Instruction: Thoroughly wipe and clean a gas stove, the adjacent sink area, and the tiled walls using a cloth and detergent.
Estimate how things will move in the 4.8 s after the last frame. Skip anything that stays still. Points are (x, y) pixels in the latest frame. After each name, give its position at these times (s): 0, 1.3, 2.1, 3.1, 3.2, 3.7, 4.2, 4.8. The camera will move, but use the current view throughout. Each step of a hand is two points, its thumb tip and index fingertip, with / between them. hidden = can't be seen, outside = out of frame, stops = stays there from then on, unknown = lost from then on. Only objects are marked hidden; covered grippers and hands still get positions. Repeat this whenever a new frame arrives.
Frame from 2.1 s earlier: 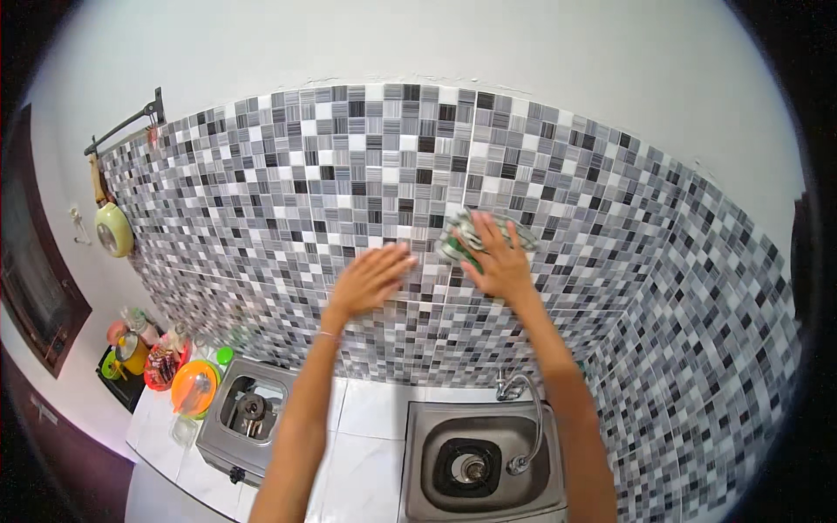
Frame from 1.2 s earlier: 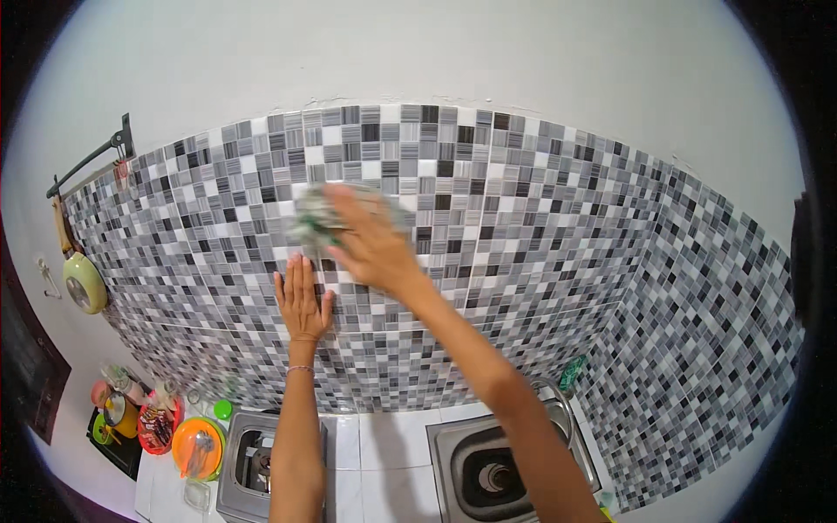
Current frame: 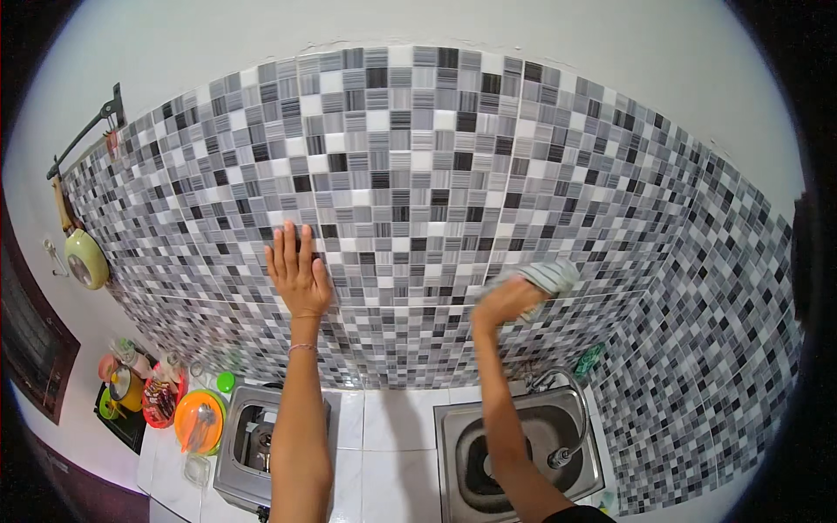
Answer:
green and white striped cloth: (543, 281) (375, 380) (525, 371) (368, 345) (407, 331) (500, 121) (301, 266) (415, 334)
right hand: (514, 282)/(541, 278) (393, 373)/(377, 365) (500, 365)/(510, 368) (375, 338)/(358, 332) (416, 336)/(404, 322) (467, 143)/(495, 111) (298, 293)/(283, 268) (430, 340)/(419, 316)

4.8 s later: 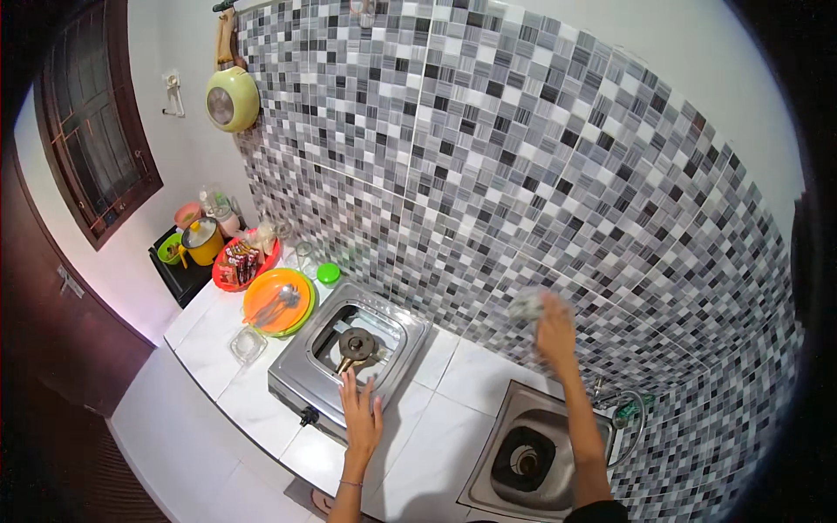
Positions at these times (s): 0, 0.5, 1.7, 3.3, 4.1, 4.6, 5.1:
green and white striped cloth: (534, 307) (451, 122) (582, 73) (417, 86) (389, 254) (497, 220) (363, 255)
left hand: (378, 398)/(371, 379) (378, 394)/(361, 377) (384, 391)/(372, 377) (323, 388)/(329, 375) (267, 382)/(277, 374) (279, 382)/(289, 370) (298, 394)/(300, 370)
right hand: (543, 319)/(545, 293) (436, 150)/(450, 123) (569, 84)/(573, 49) (404, 94)/(421, 85) (405, 264)/(392, 247) (498, 237)/(495, 208) (378, 262)/(365, 246)

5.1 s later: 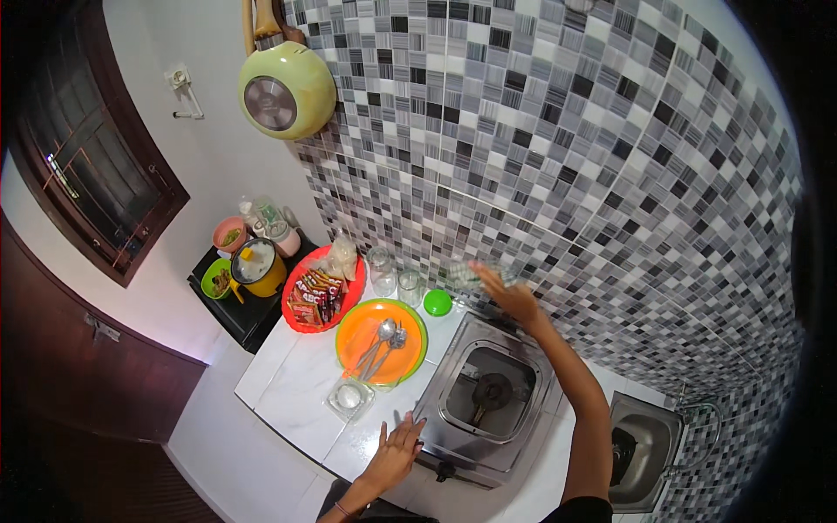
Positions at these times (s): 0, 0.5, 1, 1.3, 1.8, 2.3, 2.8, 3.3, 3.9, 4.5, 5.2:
green and white striped cloth: (473, 276) (473, 305) (564, 264) (626, 61) (470, 256) (641, 147) (447, 221) (561, 205) outside (488, 73) (476, 243)
left hand: (423, 445)/(422, 420) (421, 446)/(420, 421) (399, 456)/(398, 431) (375, 445)/(381, 424) (376, 433)/(375, 405) (310, 411)/(304, 393) (321, 390)/(319, 377) (325, 405)/(326, 386) (324, 404)/(335, 391) (313, 387)/(321, 376) (443, 55)/(456, 16)
right hand: (489, 283)/(477, 266) (489, 318)/(469, 310) (578, 281)/(571, 269) (602, 81)/(617, 53) (488, 270)/(469, 246) (621, 163)/(637, 129) (454, 247)/(456, 221) (555, 221)/(559, 204) outside (482, 100)/(479, 62) (483, 263)/(477, 243)

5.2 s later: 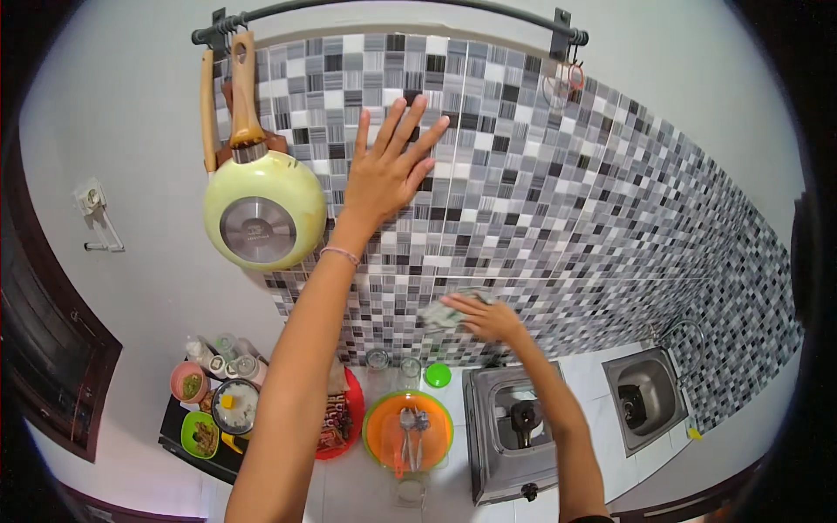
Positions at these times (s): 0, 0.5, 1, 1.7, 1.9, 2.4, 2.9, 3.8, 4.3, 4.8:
green and white striped cloth: (451, 311) (416, 320) (399, 357) (408, 354) (428, 334) (460, 162) (441, 168) (441, 170) (441, 171) (320, 73)
light green frying pan bunched with wooden-handled kitchenware: (264, 209) (264, 209) (264, 209) (264, 209) (264, 209) (264, 209) (279, 209) (281, 212) (268, 222) (254, 230)
right hand: (465, 325)/(453, 311) (426, 331)/(412, 314) (414, 356)/(395, 351) (420, 367)/(406, 358) (443, 331)/(415, 332) (444, 185)/(449, 149) (430, 190)/(433, 157) (427, 194)/(428, 159) (428, 194)/(427, 159) (310, 104)/(301, 67)

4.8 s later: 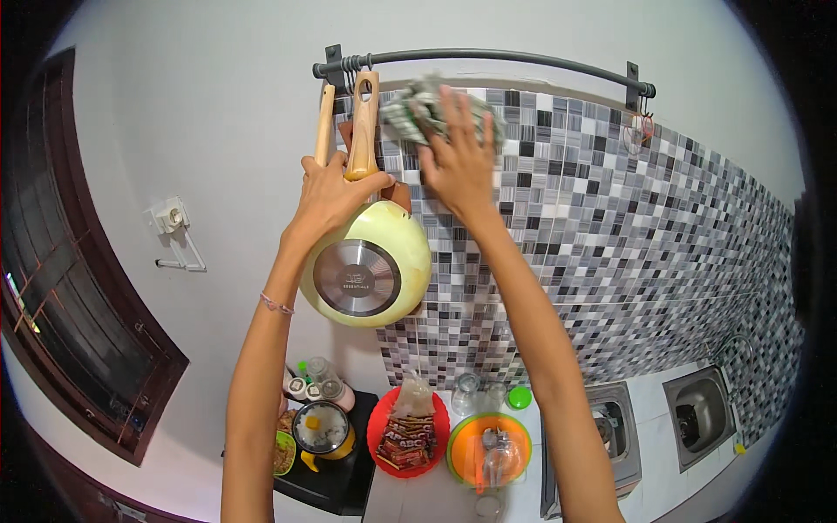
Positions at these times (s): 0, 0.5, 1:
green and white striped cloth: (434, 118) (421, 272) (412, 354)
right hand: (426, 146)/(417, 110) (411, 310)/(404, 295) (431, 360)/(408, 356)

